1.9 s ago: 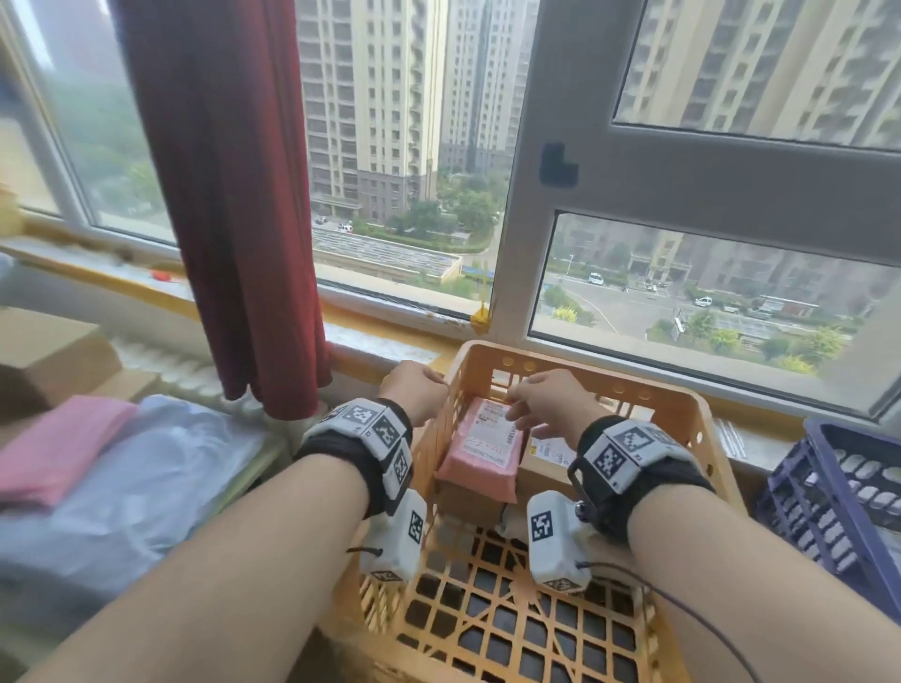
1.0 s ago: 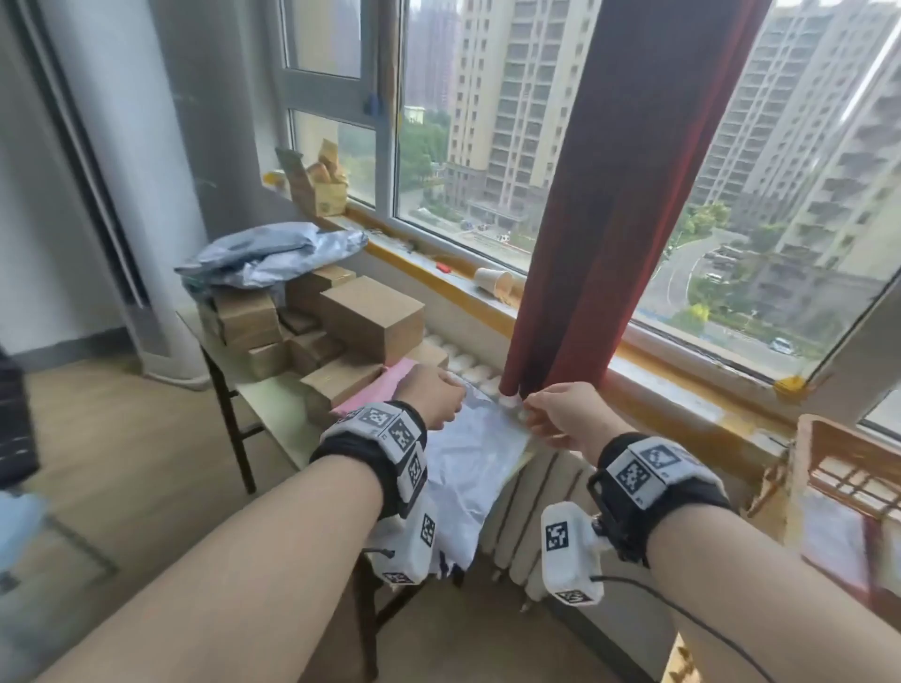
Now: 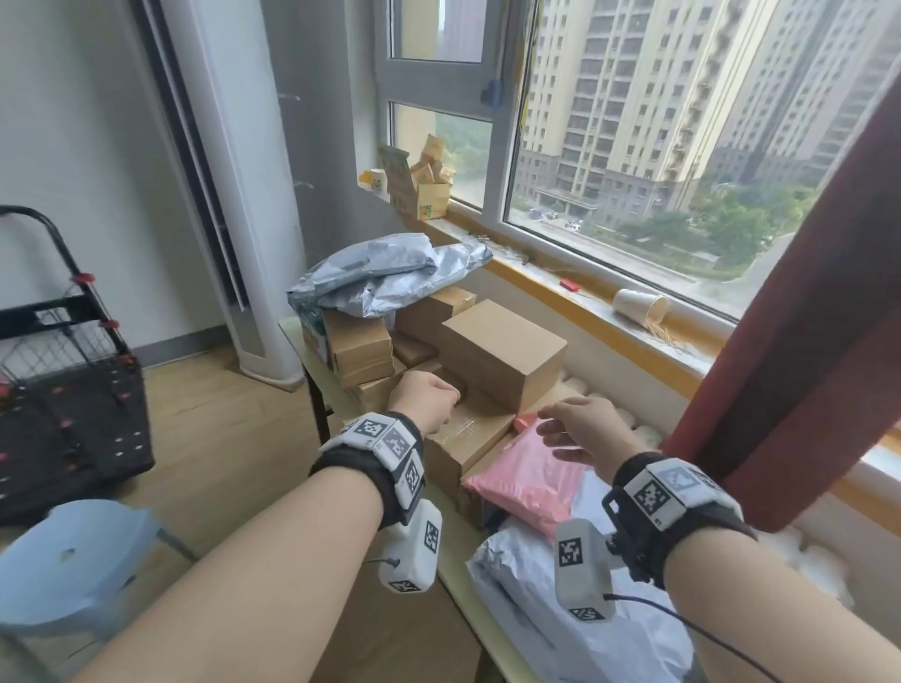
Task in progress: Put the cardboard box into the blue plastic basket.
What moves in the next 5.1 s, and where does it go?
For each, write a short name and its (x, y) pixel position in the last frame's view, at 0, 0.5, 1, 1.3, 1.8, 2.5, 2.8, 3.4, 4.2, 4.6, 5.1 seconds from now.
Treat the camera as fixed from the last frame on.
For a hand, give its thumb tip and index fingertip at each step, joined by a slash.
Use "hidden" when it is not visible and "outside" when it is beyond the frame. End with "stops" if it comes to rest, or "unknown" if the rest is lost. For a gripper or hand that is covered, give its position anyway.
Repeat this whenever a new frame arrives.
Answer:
wide flat cardboard box with white label: (503, 352) (503, 352) (503, 352) (503, 355) (518, 348) (575, 319) (590, 330) (609, 267) (615, 312) (621, 309) (627, 322)
left hand: (449, 398)/(464, 403) (436, 349)/(441, 349) (448, 334)/(433, 325) (459, 332)/(444, 323) (460, 335)/(460, 318) (498, 325)/(520, 240) (525, 324)/(538, 245) (565, 270)/(541, 272) (579, 283)/(580, 297) (578, 280)/(584, 289) (581, 292)/(590, 297)
right hand: (551, 413)/(542, 419) (533, 373)/(525, 378) (549, 364)/(552, 365) (535, 366)/(546, 373) (550, 346)/(558, 360) (623, 299)/(628, 306) (661, 287)/(653, 298) (624, 265)/(667, 301) (627, 291)/(627, 303) (637, 290)/(634, 300) (639, 307)/(635, 315)

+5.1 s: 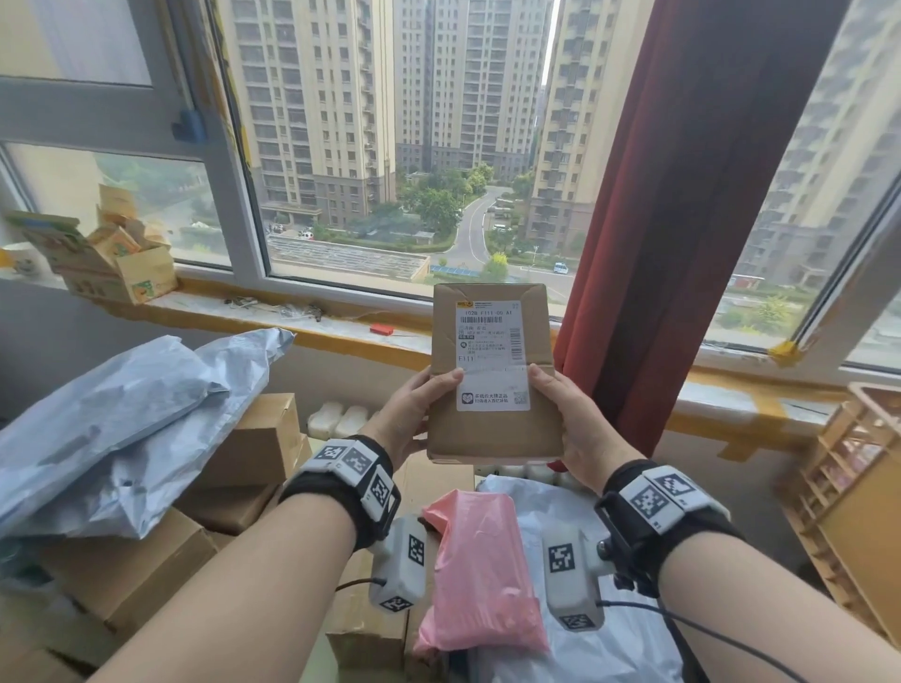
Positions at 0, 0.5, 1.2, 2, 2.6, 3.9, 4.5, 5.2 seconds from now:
wide flat cardboard box with white label: (493, 372) (563, 433) outside outside outside outside outside outside
left hand: (461, 373)/(465, 372) (527, 429)/(532, 430) outside outside outside outside outside outside
right hand: (523, 369)/(511, 371) (590, 441)/(587, 434) outside outside outside outside outside outside

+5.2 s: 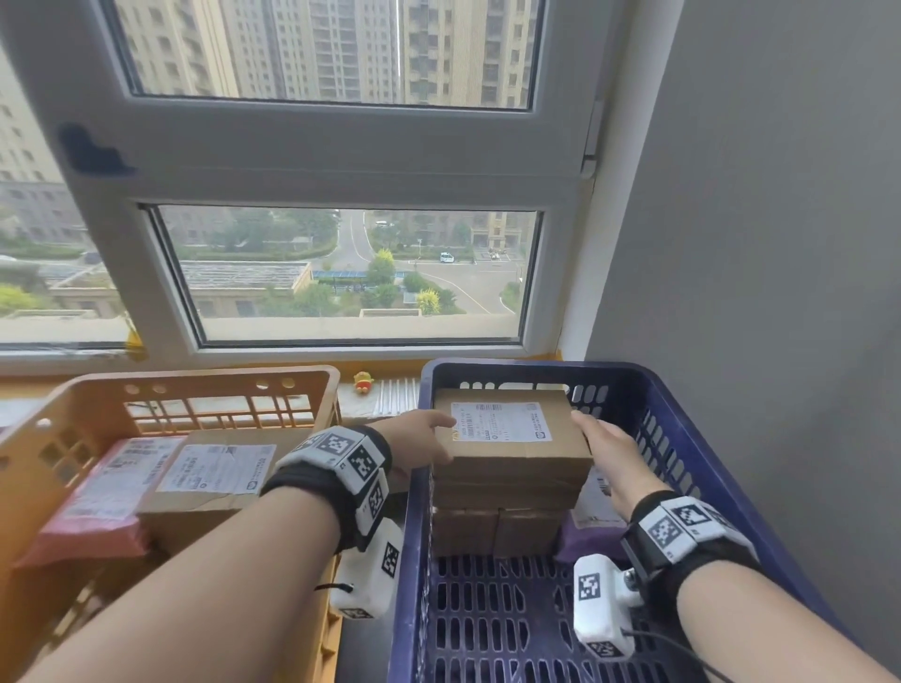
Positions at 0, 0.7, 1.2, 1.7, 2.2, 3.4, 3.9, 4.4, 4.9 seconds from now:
wide flat cardboard box with white label: (510, 444) (478, 460) (478, 460) hidden hidden hidden hidden hidden hidden
left hand: (451, 452)/(456, 414) (341, 435)/(351, 432) outside outside unknown
right hand: (571, 404)/(574, 418) (504, 376)/(495, 390) (67, 446)/(46, 473) outside outside outside outside outside outside

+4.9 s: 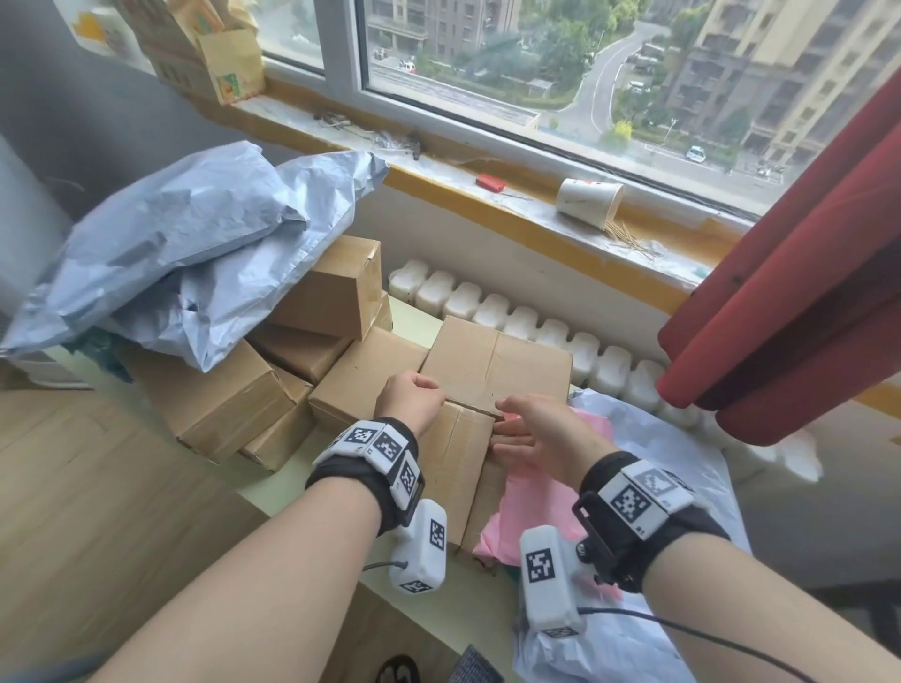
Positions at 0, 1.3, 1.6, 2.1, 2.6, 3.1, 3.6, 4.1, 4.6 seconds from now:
small narrow cardboard box with white label: (453, 465) (596, 442) (673, 360) (708, 386) (782, 423) (783, 408) (804, 408) outside outside
left hand: (436, 395)/(440, 387) (563, 359)/(577, 345) (600, 300)/(522, 328) (680, 319)/(576, 333) (756, 402)/(721, 379) (750, 374)/(741, 390) (773, 371)/(762, 388) outside outside
right hand: (498, 413)/(495, 413) (592, 404)/(599, 410) (677, 407)/(746, 325) (826, 391)/(769, 357) (844, 413)/(722, 399) (807, 398)/(742, 395) (835, 404)/(768, 401) outside outside

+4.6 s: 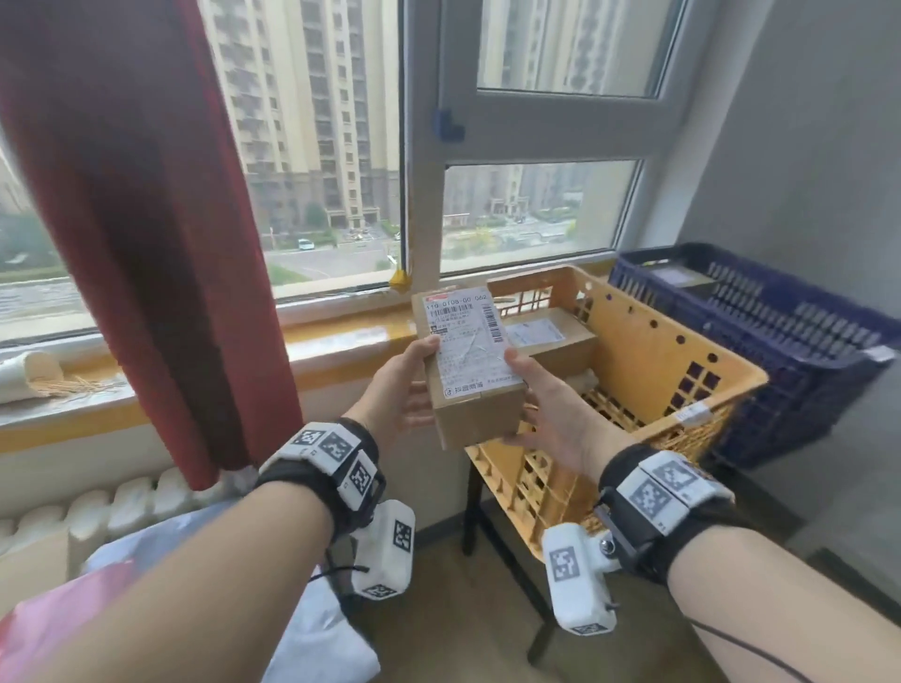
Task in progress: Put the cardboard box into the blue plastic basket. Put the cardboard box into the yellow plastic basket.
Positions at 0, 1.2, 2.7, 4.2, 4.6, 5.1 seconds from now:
small narrow cardboard box with white label: (470, 363) (889, 266) (792, 230) (740, 272) (749, 268) (779, 268)
left hand: (438, 339)/(450, 359) (820, 249)/(795, 282) (709, 263)/(697, 261) (684, 281)/(678, 274) (691, 277)/(691, 272) (698, 263)/(693, 264)
right hand: (504, 350)/(490, 355) outside/(871, 281) (751, 265)/(767, 238) (718, 296)/(714, 279) (725, 283)/(719, 270) (726, 259)/(717, 261)

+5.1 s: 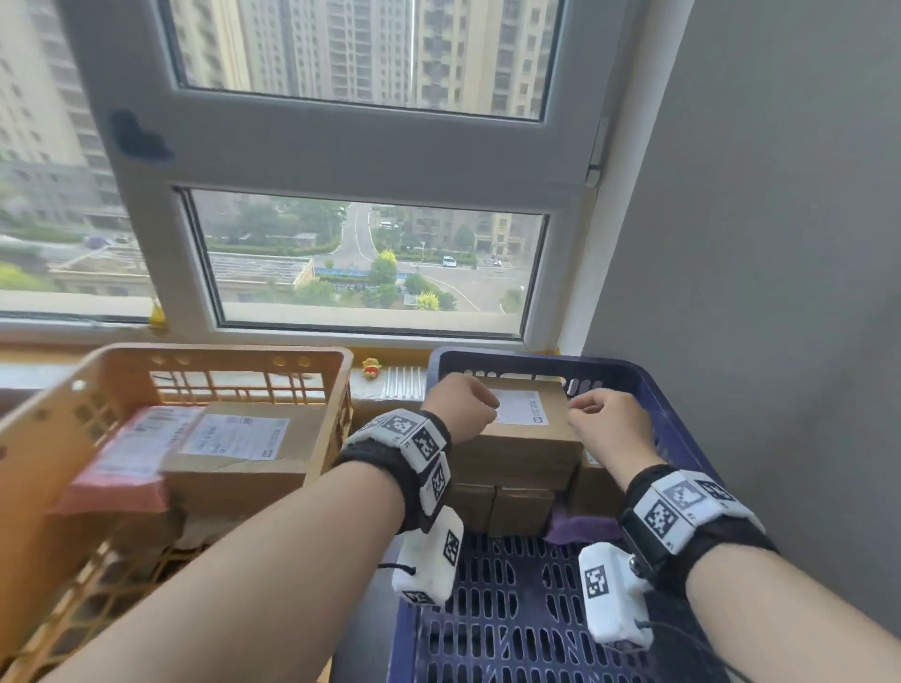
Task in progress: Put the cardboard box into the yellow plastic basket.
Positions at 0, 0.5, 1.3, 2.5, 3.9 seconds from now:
left hand: (490, 404)/(497, 402) (245, 410)/(260, 412) outside outside outside
right hand: (576, 410)/(567, 408) (358, 397)/(346, 400) outside outside outside

